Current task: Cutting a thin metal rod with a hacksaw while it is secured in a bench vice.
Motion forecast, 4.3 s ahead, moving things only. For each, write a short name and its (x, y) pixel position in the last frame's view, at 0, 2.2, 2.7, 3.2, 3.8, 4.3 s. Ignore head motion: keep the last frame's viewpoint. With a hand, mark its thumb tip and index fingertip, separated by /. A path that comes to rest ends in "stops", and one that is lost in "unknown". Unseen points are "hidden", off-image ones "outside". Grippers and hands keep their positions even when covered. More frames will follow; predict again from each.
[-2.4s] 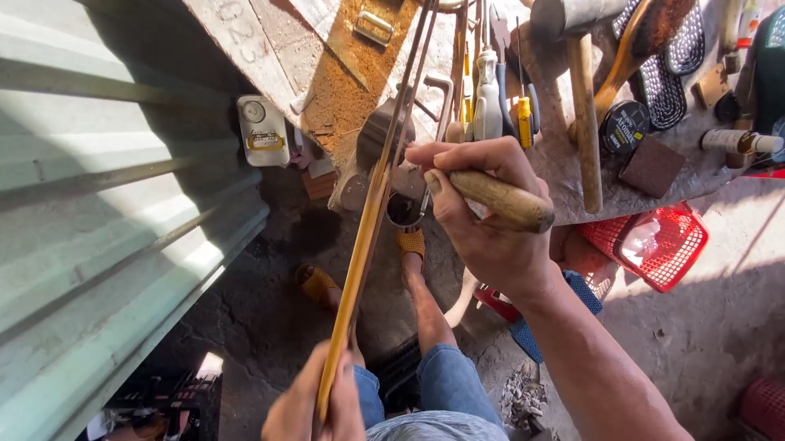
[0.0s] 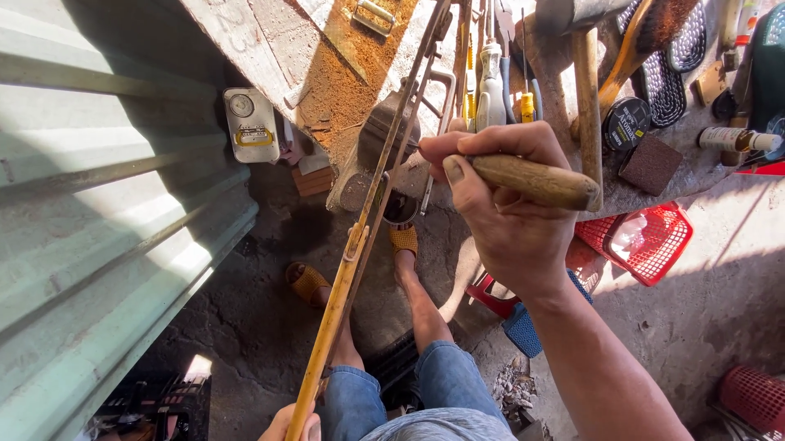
yellow hacksaw: (356, 241) hidden (358, 240) (362, 249) (346, 226) (348, 226)
thin metal rod with wooden handle: (515, 175) (517, 165) (515, 172) (510, 172) (520, 159) (510, 153)
right hand: (454, 159)/(473, 151) (460, 158)/(477, 146) (453, 156)/(477, 149) (457, 177)/(464, 142) (536, 167)/(552, 136) (516, 167)/(527, 139)

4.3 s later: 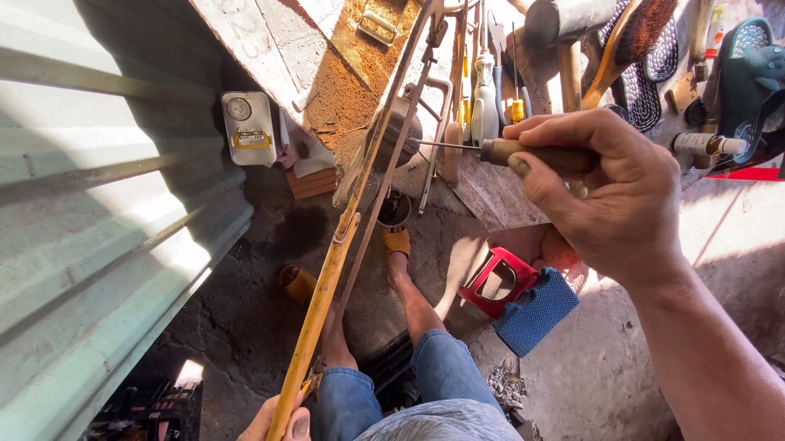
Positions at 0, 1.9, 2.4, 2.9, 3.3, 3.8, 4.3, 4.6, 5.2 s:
yellow hacksaw: (346, 228) (353, 236) (359, 248) (365, 260) (378, 222) (349, 221) (349, 240) (338, 255) (371, 214)
thin metal rod with wooden handle: (509, 152) (409, 151) (408, 146) hidden hidden hidden hidden hidden hidden
left hand: (308, 416)/(305, 397) (305, 404)/(292, 412) unknown
right hand: (515, 165)/(525, 140) (463, 186)/(412, 145) (470, 173)/(413, 141) (459, 189)/(416, 152) (458, 180)/(415, 144) (457, 183)/(413, 149) (462, 183)/(411, 148) (464, 182)/(411, 146) (455, 178)/(413, 143)

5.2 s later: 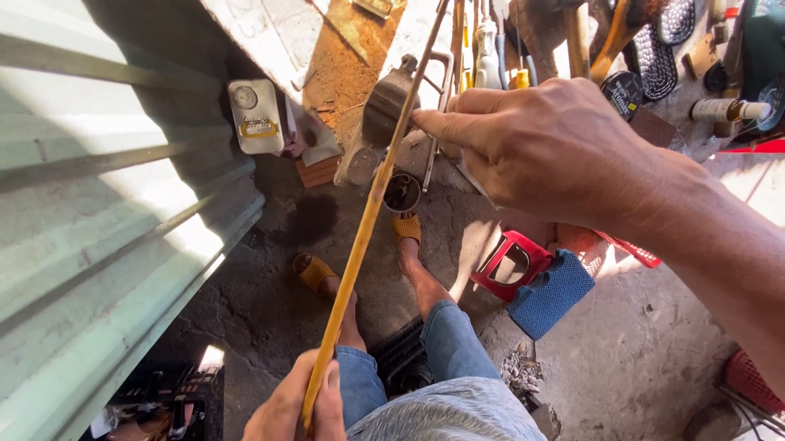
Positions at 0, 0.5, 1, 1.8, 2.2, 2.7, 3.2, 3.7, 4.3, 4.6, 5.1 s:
yellow hacksaw: (378, 190) (359, 203) (356, 200) (351, 210) (362, 211) (377, 217) (375, 199) (369, 198) (399, 149) (417, 130) (398, 125)
left hand: (333, 372)/(325, 355) (320, 390)/(317, 375) (314, 381)/(303, 362) (309, 374)/(302, 359) (317, 372)/(313, 366) (315, 380)/(318, 390) (312, 375)/(318, 376) (343, 417)/(308, 355) (328, 379)/(297, 336) (347, 306)/(323, 270) (335, 288)/(318, 258)
right hand: (460, 144)/(416, 110) (459, 153)/(412, 112) (450, 149)/(409, 117) (469, 158)/(431, 117) (475, 150)/(431, 116) (472, 144)/(430, 117) (459, 146)/(423, 118) (462, 139)/(426, 121) (465, 142)/(428, 122) (460, 151)/(427, 123) (457, 155)/(423, 118)

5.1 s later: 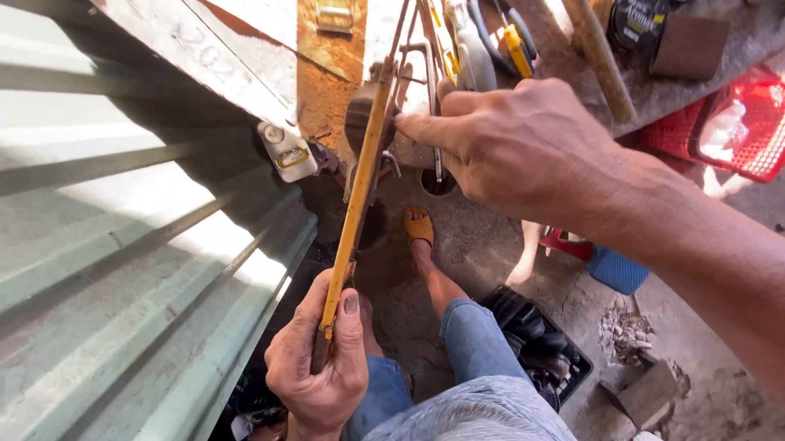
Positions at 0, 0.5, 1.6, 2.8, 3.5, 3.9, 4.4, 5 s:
yellow hacksaw: (373, 135) (376, 147) (386, 130) (445, 131) (392, 152) (380, 145) (375, 159) (369, 174)
left hand: (351, 299)/(331, 275) (341, 322)/(322, 295) (360, 294)/(344, 266) (393, 289)/(368, 258) (348, 314)/(333, 290) (341, 315)/(336, 294) (348, 327)/(333, 301) (347, 334)/(333, 306)
right hand: (441, 145)/(401, 118) (435, 147)/(405, 118) (439, 143)/(404, 112) (441, 154)/(413, 121) (432, 138)/(404, 116) (428, 145)/(407, 111) (431, 150)/(425, 123) (430, 144)/(431, 134)

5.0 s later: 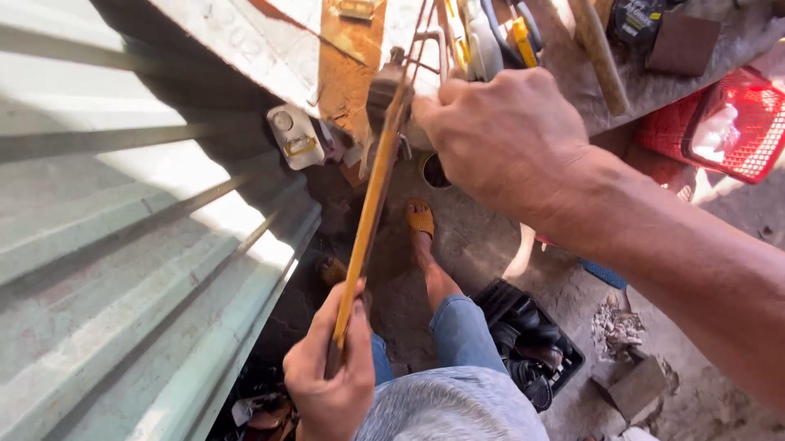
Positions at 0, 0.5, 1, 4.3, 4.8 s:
yellow hacksaw: (388, 141) (393, 62) hidden hidden hidden
thin metal rod with wooden handle: hidden hidden hidden (487, 110) (428, 103)
left hand: (366, 287)/(353, 261) (370, 224)/(361, 193) (365, 270)/(354, 244) unknown
right hand: (442, 116)/(442, 109) (443, 121)/(439, 116) (439, 121)/(427, 106) (531, 125)/(500, 100) (469, 131)/(436, 97)

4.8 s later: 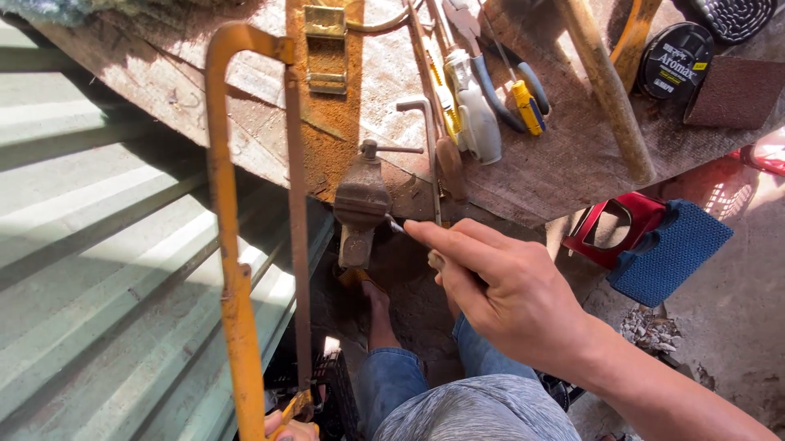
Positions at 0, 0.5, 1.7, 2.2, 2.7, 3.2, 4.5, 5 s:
yellow hacksaw: hidden (336, 273) (371, 223) (369, 219) (367, 223) (381, 237) (363, 228) (360, 222)
thin metal rod with wooden handle: (400, 228) (377, 220) (372, 217) (373, 217) (373, 212) hidden (372, 216) hidden
right hand: (446, 260)/(409, 223) (414, 262)/(384, 220) (406, 258)/(379, 211) (407, 258)/(383, 208) (408, 256)/(383, 210) (407, 257)/(391, 209) (391, 235)/(405, 251) (404, 225)/(396, 203)

